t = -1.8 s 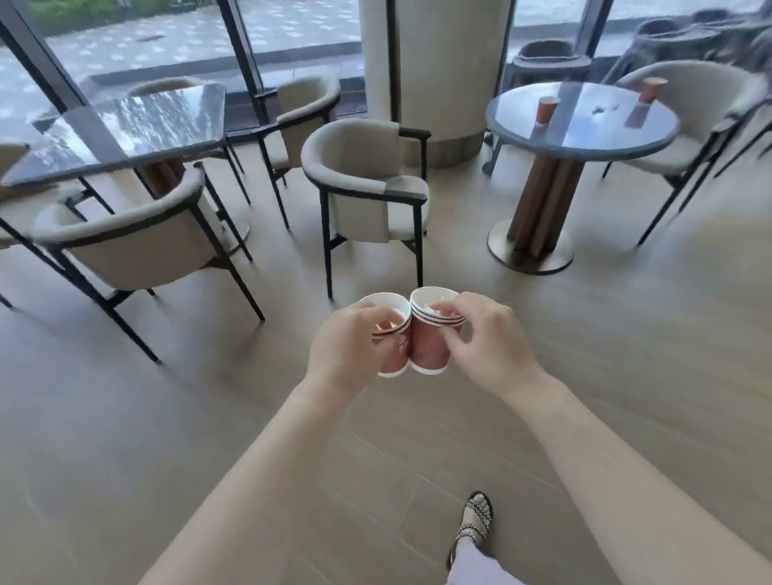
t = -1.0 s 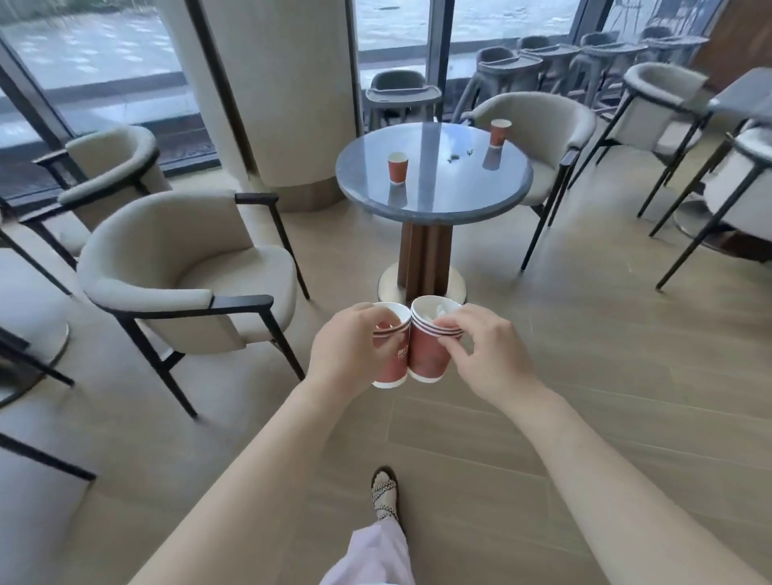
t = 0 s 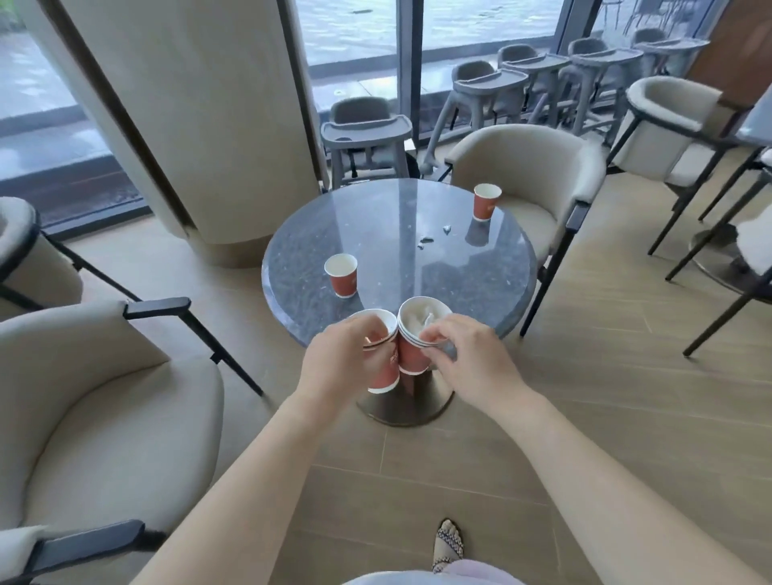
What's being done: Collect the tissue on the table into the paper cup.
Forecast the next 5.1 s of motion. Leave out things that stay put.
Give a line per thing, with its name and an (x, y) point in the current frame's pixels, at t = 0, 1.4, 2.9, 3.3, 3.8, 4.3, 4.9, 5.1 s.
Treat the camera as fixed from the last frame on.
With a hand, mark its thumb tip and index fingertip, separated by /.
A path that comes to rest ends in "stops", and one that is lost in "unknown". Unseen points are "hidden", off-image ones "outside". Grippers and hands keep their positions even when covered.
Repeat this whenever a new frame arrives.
stack of red paper cups with tissue: (380, 350) (342, 243) (427, 228) stops
stack of red paper cups with tissue: (420, 334) (382, 238) (449, 232) stops
crumpled white tissue scrap: (446, 228) (446, 228) (446, 228) (446, 228) (445, 230) (431, 234) (429, 245) (430, 244)
left hand: (393, 345)/(390, 334) (340, 257)/(347, 251) (441, 235)/(430, 223) (429, 218)/(418, 217) (416, 219)/(416, 225) (408, 218)/(408, 219) (421, 241)/(421, 231) (421, 243)/(423, 236)
right hand: (428, 351)/(422, 341) (388, 240)/(385, 238) (453, 231)/(454, 229) (449, 210)/(445, 209) (448, 230)/(437, 227) (429, 233)/(422, 230) (435, 240)/(425, 232) (430, 240)/(427, 238)

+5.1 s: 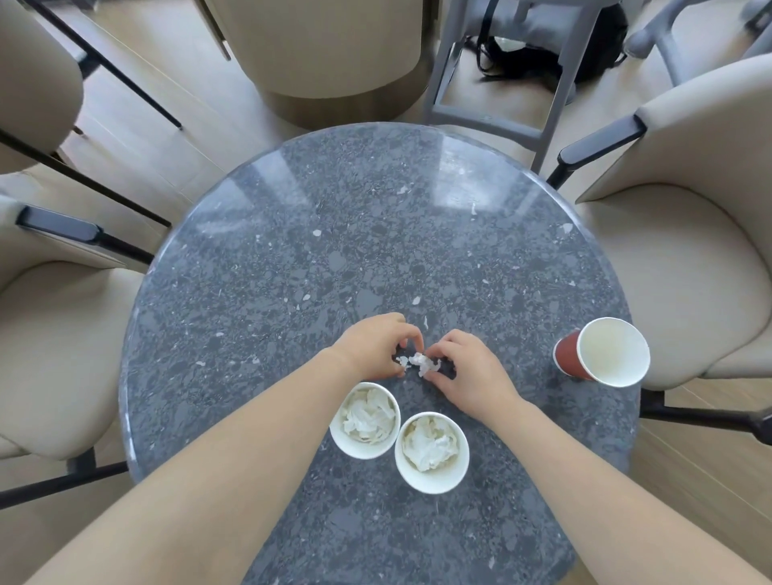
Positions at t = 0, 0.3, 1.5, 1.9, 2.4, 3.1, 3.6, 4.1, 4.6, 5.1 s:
stack of red paper cups with tissue: (365, 420) (365, 420) (365, 420) (365, 420) (365, 420) (365, 420) (365, 420) (365, 420) (372, 428) (402, 466)
stack of red paper cups with tissue: (432, 451) (432, 451) (433, 452) (436, 446) (437, 431) (471, 417) (519, 414) (510, 426) (505, 414) (473, 443)
red paper cup: (603, 353) (603, 353) (603, 353) (605, 346) (568, 355) (504, 417) (512, 444) (495, 450) (485, 438) (456, 467)
tiny white tissue scrap: (403, 362) (411, 347) hidden hidden hidden hidden hidden hidden hidden hidden
left hand: (404, 368)/(421, 351) (412, 350)/(413, 345) (433, 482)/(436, 454) (455, 499)/(450, 469) (441, 481)/(446, 470) (472, 465)/(478, 450) (524, 473)/(530, 460) (456, 470)/(465, 445) (376, 455)/(408, 417) (388, 461)/(426, 439)
right hand: (423, 372)/(425, 358) (426, 358)/(427, 355) (489, 432)/(483, 422) (578, 401)/(566, 385) (581, 407)/(555, 395) (515, 469)/(505, 451) (558, 473)/(570, 435) (518, 474)/(513, 452) (521, 465)/(493, 444) (501, 489)/(478, 462)

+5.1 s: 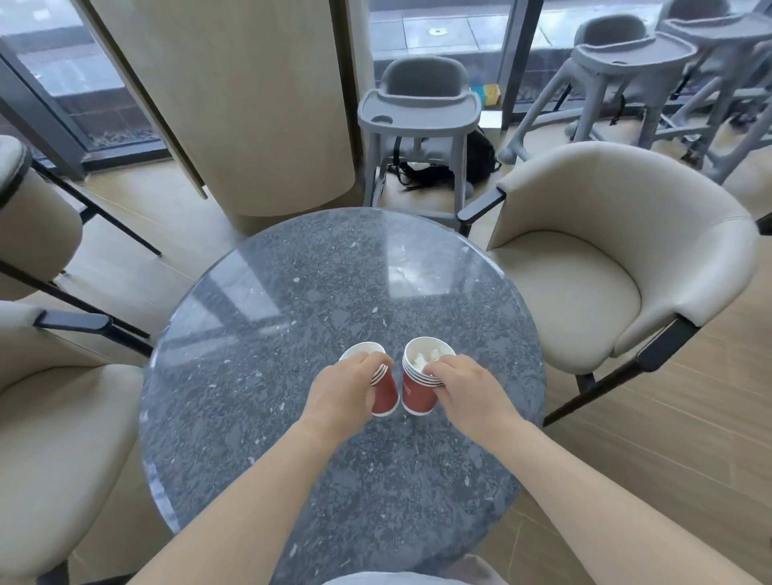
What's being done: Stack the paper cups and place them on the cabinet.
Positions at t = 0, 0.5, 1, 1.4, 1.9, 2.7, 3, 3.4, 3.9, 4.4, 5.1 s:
stack of red paper cups with tissue: (374, 373) (346, 401) (397, 449) (541, 512) outside outside outside outside outside outside outside
stack of red paper cups with tissue: (423, 370) (399, 402) (449, 470) (599, 551) outside outside outside outside outside outside outside
red paper cup: (384, 399) (351, 432) (391, 478) (519, 532) outside outside outside outside outside outside outside
red paper cup: (419, 398) (380, 440) (417, 521) outside outside outside outside outside outside outside outside
left hand: (367, 382)/(389, 362) (343, 403)/(367, 373) (393, 450)/(426, 434) (525, 502)/(565, 507) outside outside outside outside outside outside outside
right hand: (442, 381)/(426, 372) (413, 418)/(401, 396) (460, 487)/(453, 450) (613, 581)/(601, 540) outside outside outside outside outside outside outside

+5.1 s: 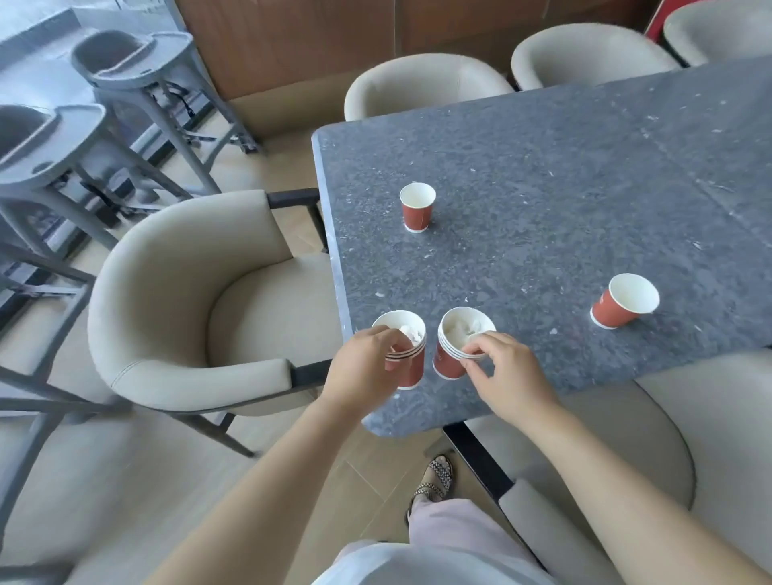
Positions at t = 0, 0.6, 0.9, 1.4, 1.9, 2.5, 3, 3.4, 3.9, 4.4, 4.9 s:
stack of red paper cups with tissue: (403, 344) (423, 263) (411, 232) (403, 154) (426, 161) (431, 209) (485, 259) (498, 267) (589, 254) (685, 262) (683, 276)
stack of red paper cups with tissue: (461, 339) (467, 266) (452, 244) (445, 228) (459, 232) (470, 247) (528, 283) (539, 294) (620, 315) (692, 327) (700, 328)
red paper cup: (410, 370) (427, 283) (413, 252) (411, 175) hidden hidden hidden hidden hidden hidden hidden
red paper cup: (448, 364) (457, 286) (441, 262) (432, 243) (444, 245) (453, 257) (508, 295) (519, 308) (594, 326) (664, 337) (673, 339)
red paper cup: (417, 206) (417, 206) (417, 206) (417, 206) (417, 206) (427, 234) (475, 290) (513, 289) (571, 288) (660, 297) (655, 308)
left hand: (400, 362)/(407, 348) (420, 278)/(419, 273) (405, 246)/(411, 240) (400, 167)/(399, 163) (420, 173)/(421, 172) (426, 219)/(438, 218) (476, 271)/(490, 273) (490, 281)/(507, 279) (573, 263)/(594, 258) (666, 271)/(689, 263) (663, 285)/(688, 284)
right hand: (467, 360)/(470, 363) (470, 284)/(470, 284) (454, 259)/(453, 258) (446, 245)/(448, 243) (458, 250)/(460, 249) (468, 267)/(467, 264) (523, 300)/(520, 295) (532, 312)/(528, 303) (615, 337)/(616, 323) (688, 354)/(691, 338) (695, 351)/(696, 340)

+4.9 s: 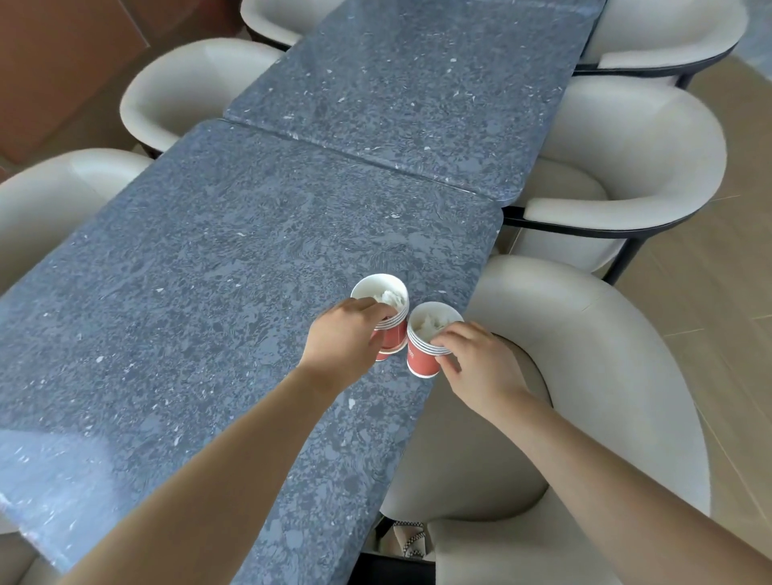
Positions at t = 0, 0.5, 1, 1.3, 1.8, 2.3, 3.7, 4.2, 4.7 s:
stack of red paper cups with tissue: (384, 306) (357, 330) (315, 346) (247, 422) outside outside outside outside outside
stack of red paper cups with tissue: (431, 337) (406, 337) (374, 351) (308, 423) outside outside outside outside outside
red paper cup: (422, 363) (399, 364) (372, 382) (319, 464) outside outside outside outside outside
red paper cup: (386, 352) (372, 351) (334, 375) (277, 454) outside outside outside outside outside
left hand: (377, 328)/(392, 309) (363, 352)/(365, 349) (316, 361)/(317, 327) (244, 445)/(248, 403) outside outside outside outside outside
right hand: (442, 359)/(435, 350) (415, 354)/(407, 346) (382, 358)/(370, 342) (317, 422)/(294, 403) outside outside outside outside outside

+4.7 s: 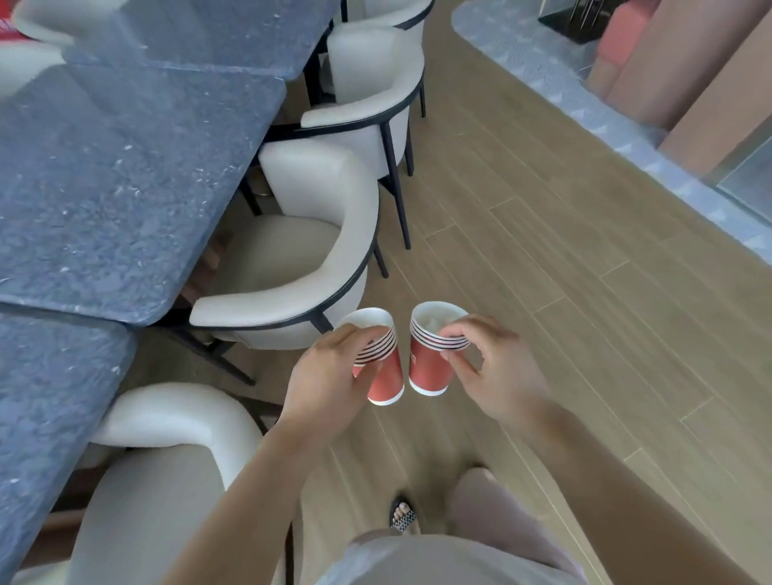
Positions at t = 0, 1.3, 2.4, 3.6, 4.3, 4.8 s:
stack of red paper cups with tissue: (375, 345) (427, 8) outside outside outside outside
stack of red paper cups with tissue: (434, 340) (452, 3) outside outside outside outside
red paper cup: (429, 373) (450, 16) outside outside outside outside
red paper cup: (385, 381) (432, 21) outside outside outside outside
left hand: (375, 364)/(384, 332) (427, 16)/(430, 2) outside outside outside outside
right hand: (447, 352)/(443, 335) (458, 13)/(453, 1) outside outside outside outside

